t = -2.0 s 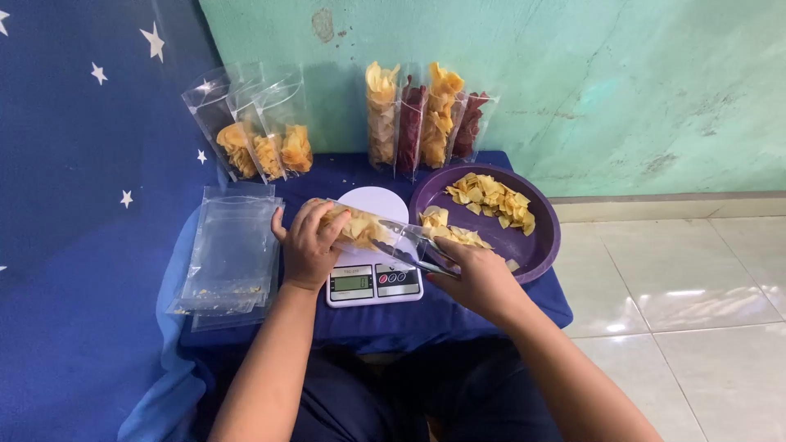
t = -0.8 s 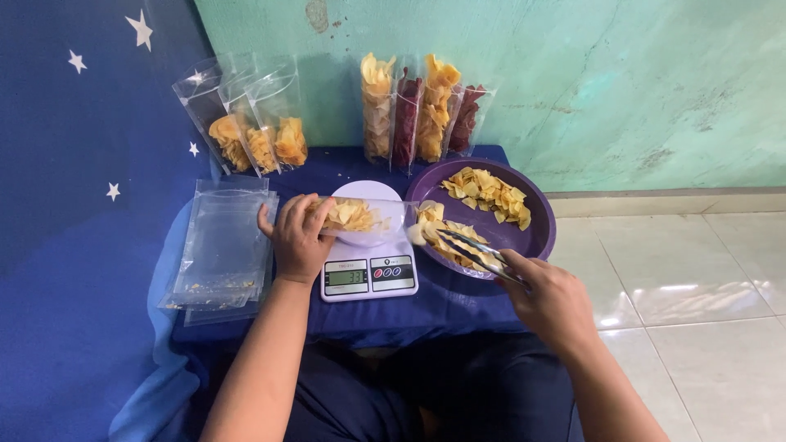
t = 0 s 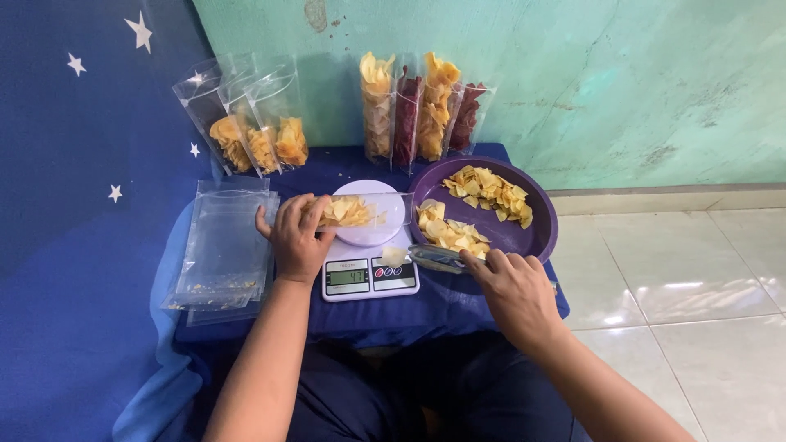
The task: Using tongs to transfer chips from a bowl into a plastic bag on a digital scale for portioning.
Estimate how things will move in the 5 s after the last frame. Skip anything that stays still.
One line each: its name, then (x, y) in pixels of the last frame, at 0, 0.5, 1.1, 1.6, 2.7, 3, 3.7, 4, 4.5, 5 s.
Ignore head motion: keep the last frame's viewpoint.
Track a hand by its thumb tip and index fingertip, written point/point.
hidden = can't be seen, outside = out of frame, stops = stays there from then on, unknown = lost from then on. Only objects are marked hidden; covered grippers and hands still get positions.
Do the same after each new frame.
metal tongs: (457, 262) (450, 264) (492, 222) (495, 231) (446, 248) (420, 232) (420, 234) (423, 235) (440, 233) (429, 229)
left hand: (324, 219)/(329, 196) (327, 217)/(326, 195) (331, 215)/(324, 195) (328, 219)/(320, 202) (321, 215)/(318, 203) (339, 219)/(326, 207) (332, 215)/(332, 208) (336, 214)/(333, 206) stops
right hand: (487, 270)/(462, 251) (482, 274)/(458, 257) (508, 239)/(498, 220) (510, 253)/(500, 221) (468, 284)/(462, 238) (443, 254)/(434, 215) (429, 252)/(434, 228) (439, 256)/(438, 231) (458, 255)/(453, 231) (443, 249)/(439, 223)

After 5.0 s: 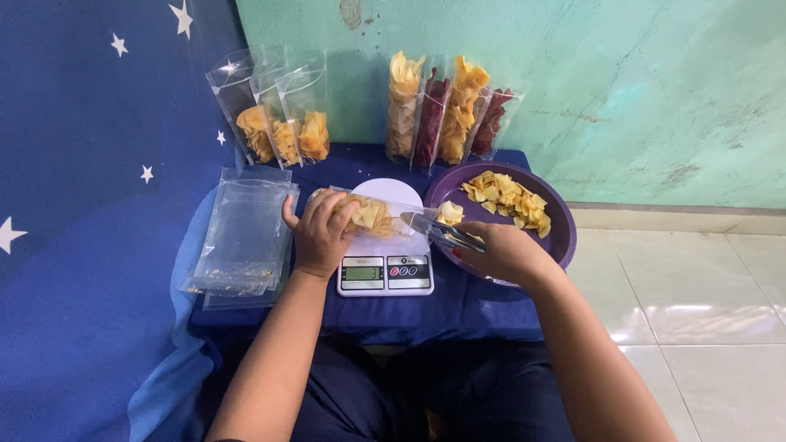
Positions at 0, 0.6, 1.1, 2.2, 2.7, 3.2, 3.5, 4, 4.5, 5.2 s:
clear plastic zip bag of pale chips: (371, 216) (373, 215) (368, 207) (362, 190) (317, 186) (314, 204) (335, 207) (356, 216) stops
metal tongs: (450, 235) (447, 234) (486, 235) (529, 321) (591, 266) (594, 229) (525, 228) (512, 232) (507, 239) (518, 223)
left hand: (360, 211)/(360, 203) (360, 210)/(357, 200) (350, 209)/(347, 194) (379, 241)/(353, 204) (357, 225)/(334, 212) (342, 232)/(308, 217) (340, 230)/(315, 210) (335, 234)/(330, 208) stops
right hand: (462, 256)/(459, 229) (466, 255)/(458, 229) (509, 264)/(507, 235) (529, 353)/(520, 328) (579, 298)/(584, 270) (574, 252)/(591, 236) (526, 242)/(540, 227) (516, 244)/(527, 232) (506, 248)/(527, 239) (516, 230)/(516, 223)

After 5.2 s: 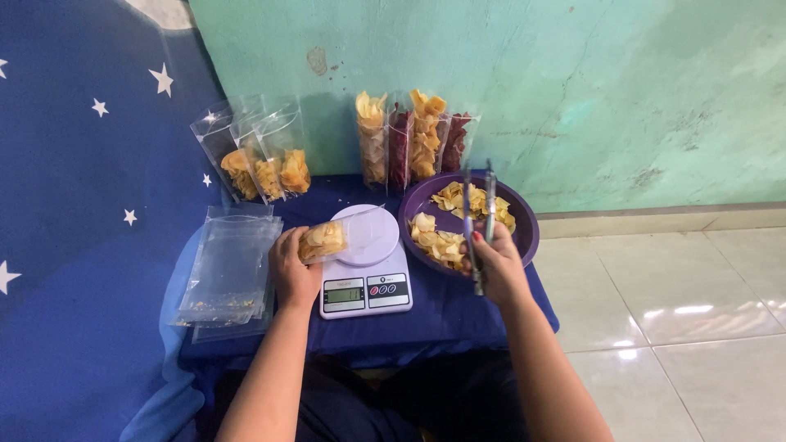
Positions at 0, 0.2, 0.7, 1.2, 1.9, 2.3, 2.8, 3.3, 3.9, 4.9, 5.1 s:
clear plastic zip bag of pale chips: (336, 236) (335, 237) (339, 243) (337, 244) (340, 245) (341, 245) (344, 240) (369, 226) (362, 221) (350, 209) (354, 205)
metal tongs: (479, 225) (448, 244) (429, 259) (439, 258) (394, 255) (399, 253) (411, 246) (450, 235) (492, 252) (495, 241) (504, 247)
left hand: (317, 252)/(308, 228) (317, 253)/(308, 228) (312, 252)/(309, 229) (319, 244)/(311, 230) (311, 249)/(316, 230) (310, 248)/(318, 228) (312, 249)/(314, 225) (347, 225)/(345, 207) (331, 238)/(328, 212) (361, 249)/(335, 224) (307, 240)/(308, 221)
right hand: (477, 231)/(479, 225) (458, 236)/(446, 227) (453, 257)/(445, 268) (458, 258)/(465, 267) (397, 265)/(409, 258) (401, 264)/(412, 257) (421, 252)/(431, 252) (463, 245)/(470, 247) (512, 260)/(520, 263) (499, 267)/(512, 249) (498, 269)/(515, 247)

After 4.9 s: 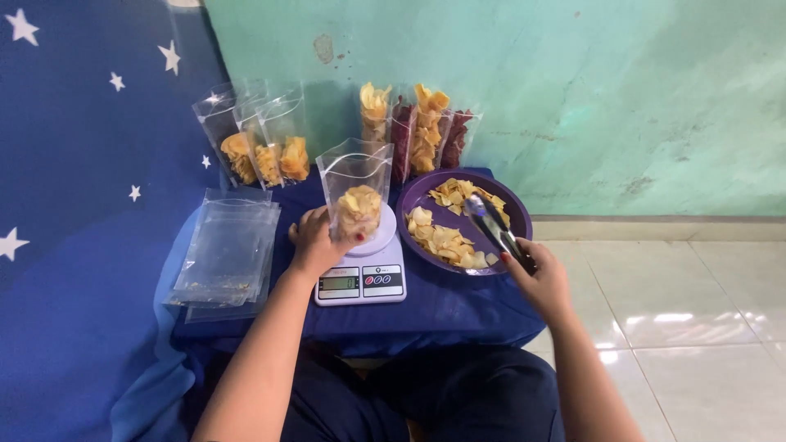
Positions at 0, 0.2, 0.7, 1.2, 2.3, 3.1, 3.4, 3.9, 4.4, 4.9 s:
clear plastic zip bag of pale chips: (356, 194) (361, 190) (361, 190) (361, 190) (342, 217) (349, 226) (350, 227) (352, 230) (354, 228) (368, 217)
metal tongs: (499, 233) (507, 239) (513, 227) (511, 228) (507, 236) (425, 238) (400, 238) (396, 238) (401, 239) (434, 234)
left hand: (365, 235)/(340, 209) (313, 222)/(314, 204) (280, 223)/(313, 225) (294, 225)/(310, 218) (317, 219)/(321, 202) (321, 216)/(332, 204) (318, 218)/(335, 203) (321, 221)/(334, 202) (321, 220)/(324, 209) (339, 218)/(350, 195)
right hand: (501, 258)/(514, 242) (500, 260)/(518, 239) (503, 251)/(524, 234) (501, 253)/(524, 236) (500, 260)/(524, 242) (445, 256)/(441, 227) (416, 255)/(409, 220) (409, 255)/(407, 225) (418, 256)/(414, 228) (450, 251)/(452, 227)

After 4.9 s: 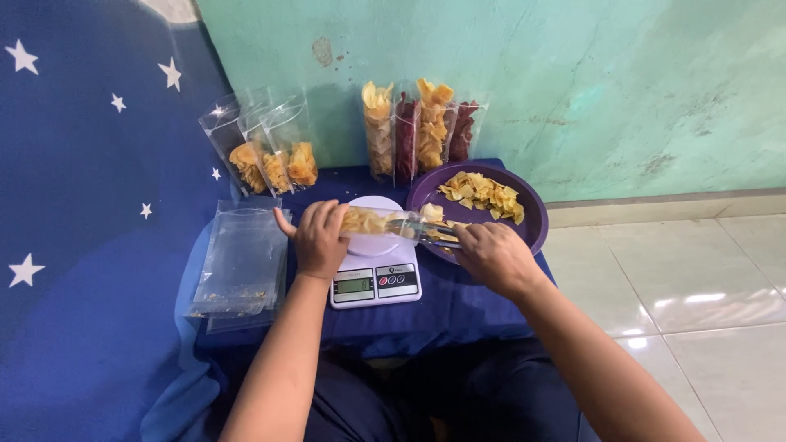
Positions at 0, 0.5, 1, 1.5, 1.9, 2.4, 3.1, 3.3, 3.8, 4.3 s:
clear plastic zip bag of pale chips: (371, 222) (403, 215) (395, 220) (394, 221) (407, 224) (403, 223) (360, 190) (356, 194) (360, 201) (360, 201)
metal tongs: (438, 233) (505, 243) (511, 244) (490, 239) (468, 237) (488, 247) (513, 253) (510, 252) (496, 259) (496, 258)
left hand: (343, 225)/(351, 202) (363, 214)/(378, 195) (358, 216)/(372, 199) (356, 214)/(371, 200) (371, 216)/(385, 204) (373, 217)/(385, 204) (370, 218)/(346, 199) (374, 227)/(356, 212) (298, 239)/(312, 227) (279, 237)/(313, 238)
right hand: (456, 249)/(455, 225) (521, 258)/(525, 237) (528, 260)/(532, 237) (511, 255)/(506, 225) (480, 252)/(481, 226) (505, 262)/(506, 239) (527, 277)/(535, 256) (521, 277)/(529, 257) (503, 282)/(518, 261) (501, 282)/(518, 260)

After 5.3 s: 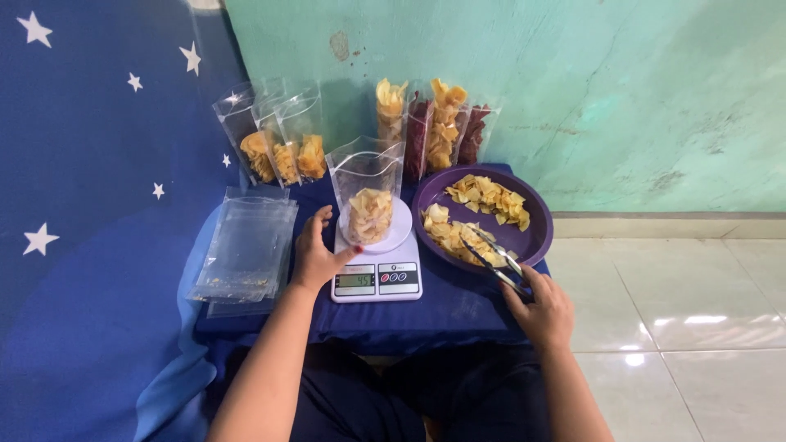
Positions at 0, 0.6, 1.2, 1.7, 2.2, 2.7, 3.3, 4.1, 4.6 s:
clear plastic zip bag of pale chips: (368, 194) (361, 199) (355, 228) (355, 233) (351, 235) (351, 232) (350, 232) (351, 232) (347, 222)
metal tongs: (499, 263) (502, 263) (470, 242) (427, 251) (401, 258) (406, 249) (401, 244) (402, 246) (408, 236)
left hand: (367, 247)/(331, 207) (359, 242)/(341, 221) (336, 243)/(315, 223) (324, 236)/(305, 208) (327, 231)/(298, 209) (325, 230)/(311, 211) (330, 224)/(316, 213) (324, 226)/(311, 217) (318, 219)/(299, 218)
right hand: (501, 286)/(519, 269) (506, 287)/(523, 269) (486, 260)/(490, 231) (455, 268)/(443, 239) (422, 278)/(418, 246) (425, 268)/(422, 239) (422, 265)/(416, 234) (428, 264)/(423, 235) (435, 252)/(429, 229)

